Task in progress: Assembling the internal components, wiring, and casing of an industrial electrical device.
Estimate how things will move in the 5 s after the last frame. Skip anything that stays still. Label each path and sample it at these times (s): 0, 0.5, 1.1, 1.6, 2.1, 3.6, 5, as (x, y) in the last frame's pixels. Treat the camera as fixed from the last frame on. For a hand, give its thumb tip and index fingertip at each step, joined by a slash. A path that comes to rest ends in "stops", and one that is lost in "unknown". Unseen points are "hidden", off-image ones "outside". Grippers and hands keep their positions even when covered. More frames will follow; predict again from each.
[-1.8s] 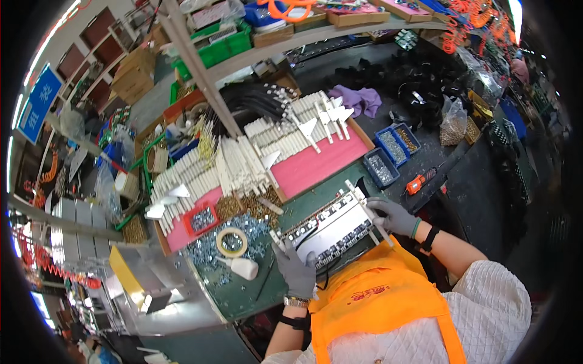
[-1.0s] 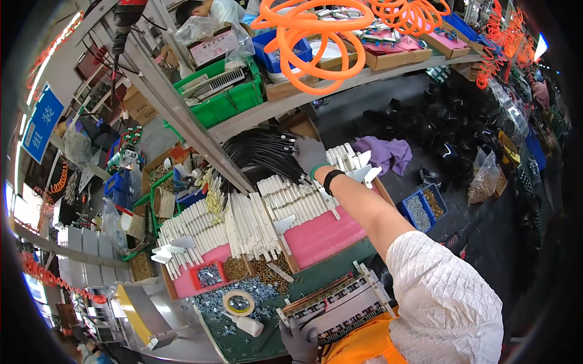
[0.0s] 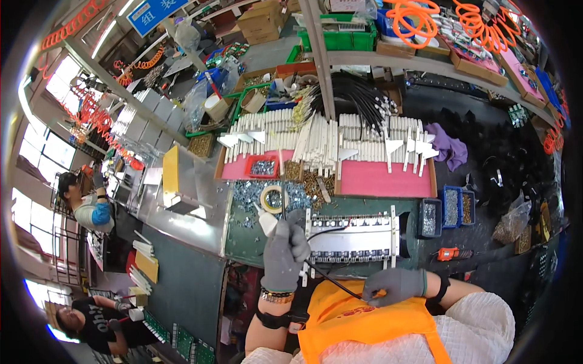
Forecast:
black cable with yellow-tipped leads: (330, 279) (291, 277) (194, 229) (168, 221) (168, 191) (190, 188) (161, 220)
red-handled brush: (213, 88) (213, 88) (213, 88) hidden hidden (223, 93) (148, 229)
left hand: (284, 221)/(302, 216) (283, 303)/(293, 305) (192, 230)/(198, 229) (167, 205)/(171, 205) (170, 190)/(173, 189) (191, 187)/(195, 184) (164, 222)/(168, 216)
right hand: (371, 305)/(370, 301) (299, 228)/(292, 238) (191, 221)/(193, 218) (174, 194)/(173, 195) (177, 190)/(173, 186) (213, 100)/(217, 104) (152, 225)/(145, 225)

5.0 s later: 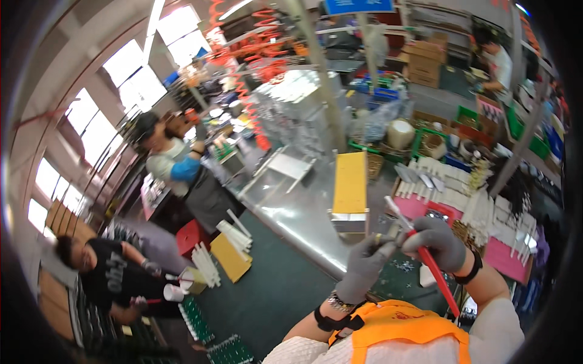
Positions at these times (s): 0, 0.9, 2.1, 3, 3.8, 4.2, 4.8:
black cable with yellow-tipped leads: (381, 242) (321, 288) (340, 298) (346, 297) (356, 281) (351, 243) (363, 232)
red-handled brush: (428, 261) (426, 279) (447, 229) (436, 201) (437, 172) (434, 138) (418, 109)
left hand: (392, 247)/(393, 241) (378, 268)/(372, 259) (334, 264)/(336, 264) (350, 265)/(352, 267) (358, 253)/(357, 259) (352, 241)/(352, 246) (362, 228)/(361, 234)
right hand: (409, 252)/(409, 251) (389, 259)/(397, 245) (388, 240)/(381, 248) (379, 228)/(376, 240) (389, 191)/(387, 202) (438, 122)/(434, 116) (418, 106)/(415, 103)

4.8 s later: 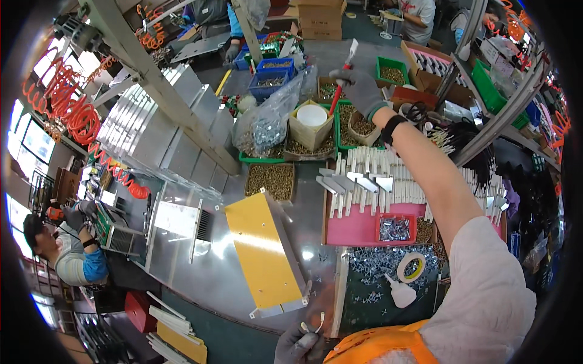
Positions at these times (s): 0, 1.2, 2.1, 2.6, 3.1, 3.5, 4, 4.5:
black cable with yellow-tipped leads: (314, 335) (283, 363) outside (422, 351) (460, 322) (446, 300) (443, 291) (442, 291)
red-handled brush: (340, 86) hidden (336, 99) stops
small silver metal clip: hidden hidden hidden (462, 276) (480, 290) (462, 288) (456, 289) (455, 290)
left hand: (312, 334)/(313, 336) outside/(291, 363) outside (418, 350)/(424, 335) (462, 316)/(464, 311) (449, 300)/(446, 300) (448, 292)/(441, 295) (446, 290)/(440, 294)
right hand: (337, 80)/(331, 76) (377, 223)/(374, 218) (401, 198)/(398, 195) (468, 277)/(463, 270) (484, 292)/(480, 289) (466, 291)/(465, 287) (462, 293)/(462, 288) (458, 293)/(459, 288)

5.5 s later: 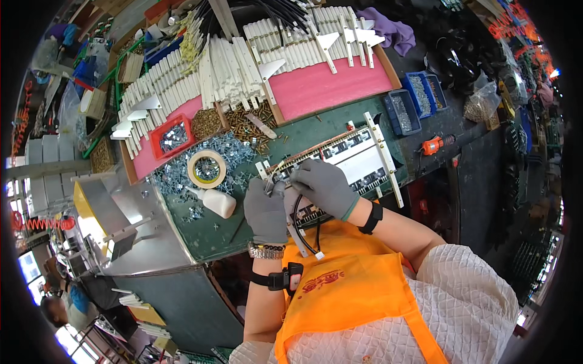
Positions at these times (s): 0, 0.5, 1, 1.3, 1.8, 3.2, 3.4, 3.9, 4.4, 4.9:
black cable with yellow-tipped leads: (271, 185) (267, 186) (271, 184) (279, 188) (283, 187) (276, 183) (276, 181) (257, 186) (266, 185) (274, 184)
orange electric screwdriver: (436, 145) (436, 145) (436, 145) (436, 145) (436, 145) (436, 145) (436, 145) (434, 148) (497, 163) (298, 208)
left hand: (280, 185)/(267, 188) (279, 184)/(265, 190) (281, 184)/(267, 188) (289, 186)/(276, 189) (291, 184)/(279, 189) (286, 182)/(274, 186) (285, 182)/(276, 185) (271, 186)/(261, 191) (278, 184)/(265, 191) (285, 181)/(271, 188)
right hand: (298, 184)/(297, 179) (297, 185)/(295, 180) (297, 174)/(295, 169) (228, 116)/(226, 113) (216, 118)/(212, 118) (297, 183)/(297, 179) (341, 158)/(341, 149) (440, 144)/(439, 136) (489, 170)/(490, 145) (335, 219)/(341, 153)

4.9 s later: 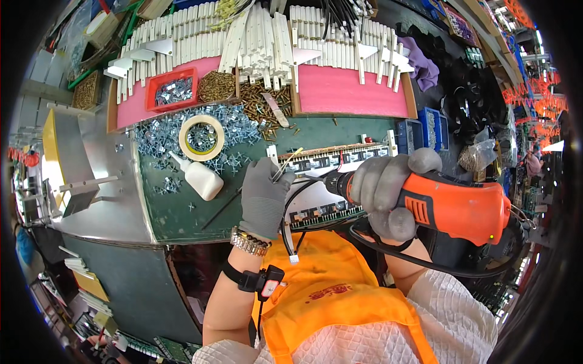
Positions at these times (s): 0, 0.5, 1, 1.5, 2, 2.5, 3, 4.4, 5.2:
black cable with yellow-tipped leads: (278, 175) (281, 174) (284, 174) (284, 173) (228, 226) (255, 208) (274, 254) (276, 252) (270, 255)
orange electric screwdriver: (424, 200) (416, 192) (402, 216) (391, 212) (381, 188) (386, 173) stops
left hand: (291, 175)/(274, 179) (292, 175)/(276, 179) (293, 176)/(278, 177) (293, 176)/(280, 176) (285, 182)/(284, 176) (231, 173)/(237, 167) (282, 201)/(290, 195) (273, 207)/(281, 201) (263, 194)/(274, 186)
right hand: (391, 226)/(419, 158) (381, 220)/(402, 158) (340, 237)/(357, 186) (331, 229)/(348, 150) (380, 192)/(360, 176) (315, 216)/(297, 199) (236, 100)/(232, 98) (196, 89)/(191, 86) (319, 203)/(313, 196)

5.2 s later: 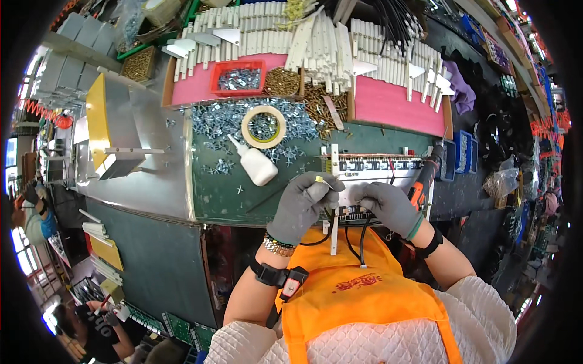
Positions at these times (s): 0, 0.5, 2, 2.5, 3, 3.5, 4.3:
small silver metal clip: (356, 201) (354, 200) (345, 199) (345, 200) hidden hidden hidden
left hand: (322, 184)/(331, 180) (324, 194)/(325, 193) (339, 196)/(329, 199) (338, 197)/(327, 200) (340, 196)/(330, 199) (348, 201)/(339, 202) (346, 197)/(336, 199)
right hand: (363, 202)/(358, 195) (364, 201)/(356, 193) (353, 204)/(355, 201) (352, 205)/(354, 202) (358, 197)/(357, 192) (284, 89)/(277, 86) (350, 160)/(348, 154)

